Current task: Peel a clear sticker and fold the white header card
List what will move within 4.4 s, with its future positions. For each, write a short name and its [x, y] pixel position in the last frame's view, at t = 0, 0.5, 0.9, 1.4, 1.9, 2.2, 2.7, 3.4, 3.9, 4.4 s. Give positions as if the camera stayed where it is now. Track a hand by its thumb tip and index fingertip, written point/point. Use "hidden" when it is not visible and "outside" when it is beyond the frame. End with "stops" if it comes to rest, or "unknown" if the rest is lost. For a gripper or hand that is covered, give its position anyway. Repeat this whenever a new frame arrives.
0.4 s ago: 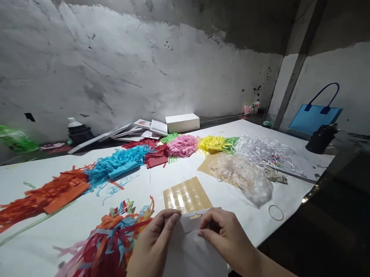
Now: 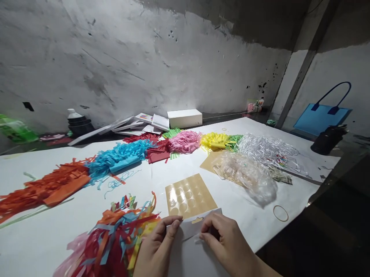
right hand: [204, 235]/[203, 238] [207, 235]/[205, 242] [206, 243]/[208, 247] [205, 241]/[205, 244] [207, 236]/[206, 241] [208, 231]/[205, 239] [212, 237]/[206, 243] [204, 245]/[204, 244] [209, 237]/[206, 241] [209, 237]/[205, 243]

